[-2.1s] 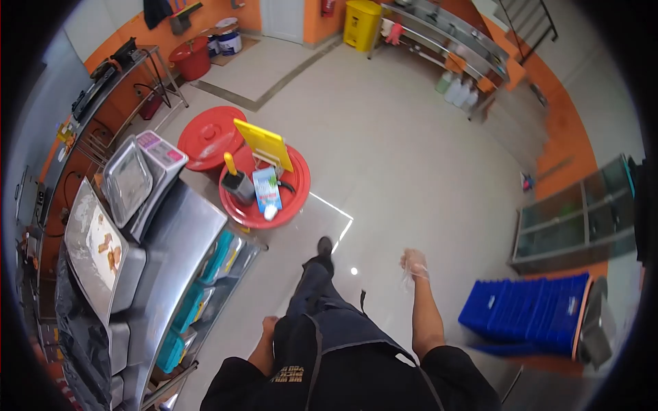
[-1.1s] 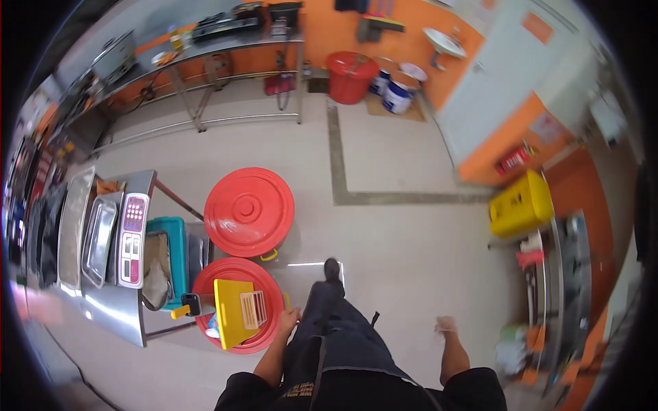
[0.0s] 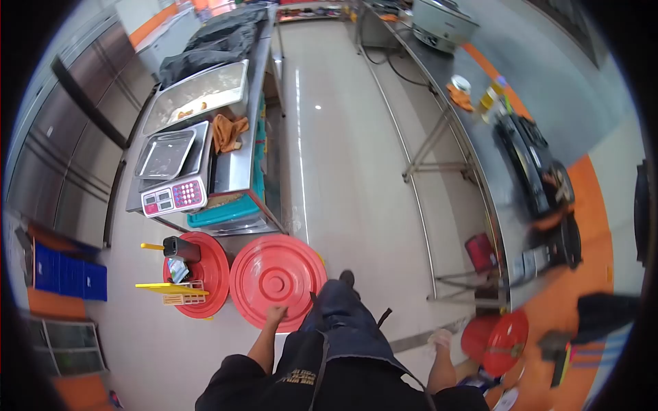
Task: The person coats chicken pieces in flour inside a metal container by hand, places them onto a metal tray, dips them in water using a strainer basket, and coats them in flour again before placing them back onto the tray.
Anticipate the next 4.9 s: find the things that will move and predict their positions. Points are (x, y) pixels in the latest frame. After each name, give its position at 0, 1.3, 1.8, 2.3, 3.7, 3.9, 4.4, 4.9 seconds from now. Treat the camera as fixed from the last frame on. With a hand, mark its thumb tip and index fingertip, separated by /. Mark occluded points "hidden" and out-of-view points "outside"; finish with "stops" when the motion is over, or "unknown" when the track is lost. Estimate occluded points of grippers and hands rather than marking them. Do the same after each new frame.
raw chicken piece: (204, 106) (204, 106) (195, 121) (202, 131) (202, 131) (202, 131) hidden hidden
left hand: (287, 305)/(287, 311) (234, 142)/(223, 146) stops
right hand: (432, 334)/(433, 334) (223, 113)/(219, 116) (200, 111)/(185, 114) (214, 109)/(207, 113) (209, 112)/(201, 115) (210, 117)/(193, 119) (235, 113)/(226, 120) (229, 103)/(220, 108)

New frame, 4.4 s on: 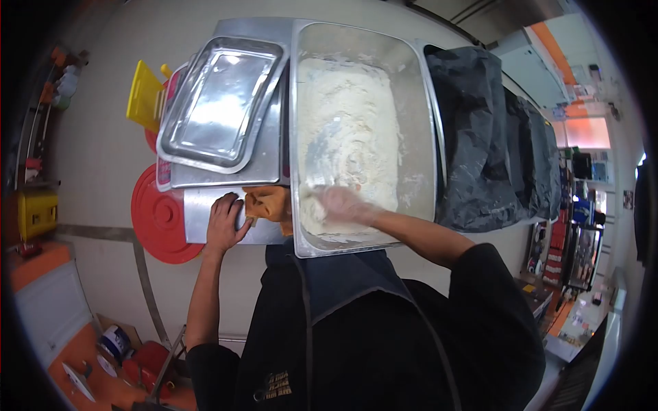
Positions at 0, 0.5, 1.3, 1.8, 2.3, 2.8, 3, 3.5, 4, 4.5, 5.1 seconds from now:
right hand: (320, 214)/(315, 195) (340, 206)/(341, 183) (314, 175)/(312, 154) (329, 211)/(322, 193) (359, 215)/(370, 196) (364, 156)/(376, 153) (340, 171)/(357, 147) (336, 191)/(338, 191) (355, 211)/(366, 191) (347, 205)/(348, 184) (339, 197)/(347, 180)

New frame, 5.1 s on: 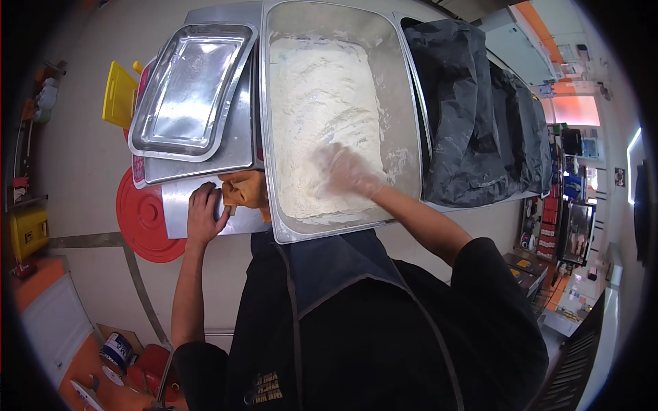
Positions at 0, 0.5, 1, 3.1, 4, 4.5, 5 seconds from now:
right hand: (318, 177)/(326, 159) (322, 180)/(323, 166) (345, 187)/(353, 169) (321, 144)/(331, 133) (355, 150)/(364, 139) (317, 188)/(312, 168) (355, 150)/(361, 137)

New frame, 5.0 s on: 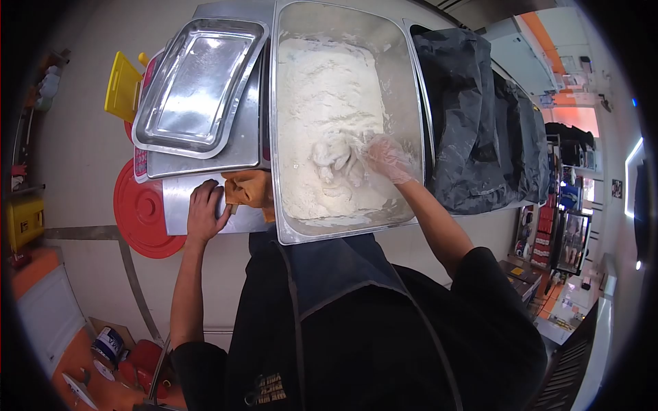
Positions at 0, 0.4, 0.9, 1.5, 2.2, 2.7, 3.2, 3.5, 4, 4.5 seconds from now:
right hand: (360, 154)/(365, 141) (319, 184)/(320, 167) (348, 173)/(352, 168) (292, 169)/(292, 141) (343, 142)/(353, 135) (323, 183)/(328, 164) (325, 196)/(333, 169) (329, 177)/(338, 159) (360, 166)/(368, 168) (325, 147)/(338, 128)

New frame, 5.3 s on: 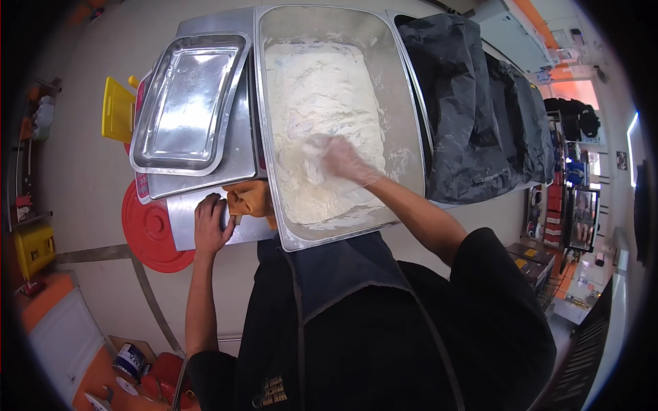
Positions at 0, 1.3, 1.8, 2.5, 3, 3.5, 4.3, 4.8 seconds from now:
right hand: (309, 152)/(310, 142) (288, 173)/(282, 140) (314, 161)/(320, 152) (313, 169)/(314, 152) (345, 142)/(344, 133) (299, 184)/(288, 155) (324, 201)/(319, 187) (324, 134)/(340, 118)

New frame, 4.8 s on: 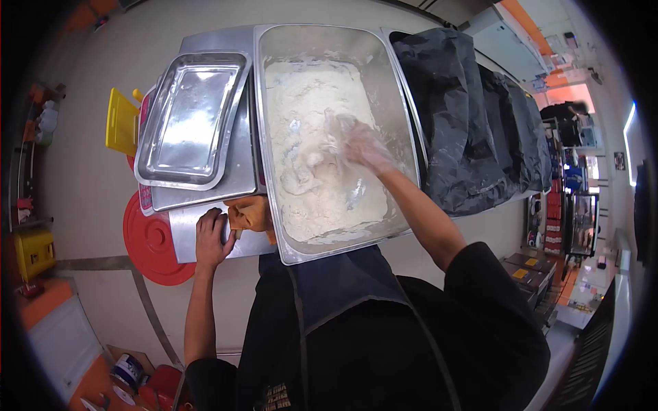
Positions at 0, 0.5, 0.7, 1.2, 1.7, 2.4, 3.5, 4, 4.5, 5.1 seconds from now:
left hand: (233, 233)/(225, 215) (233, 232)/(225, 216) (233, 232)/(224, 216) (232, 232)/(224, 216) (233, 233)/(224, 217) (233, 233)/(226, 217) (233, 233)/(226, 216) (234, 232)/(226, 217) (236, 237)/(225, 220) (248, 236)/(235, 227)
right hand: (322, 151)/(337, 135) (303, 216)/(292, 194) (314, 191)/(316, 175) (326, 202)/(331, 185) (313, 161)/(313, 137) (357, 152)/(357, 135) (337, 173)/(344, 172) (348, 173)/(352, 171) (319, 180)/(326, 175) (318, 160)/(319, 155)

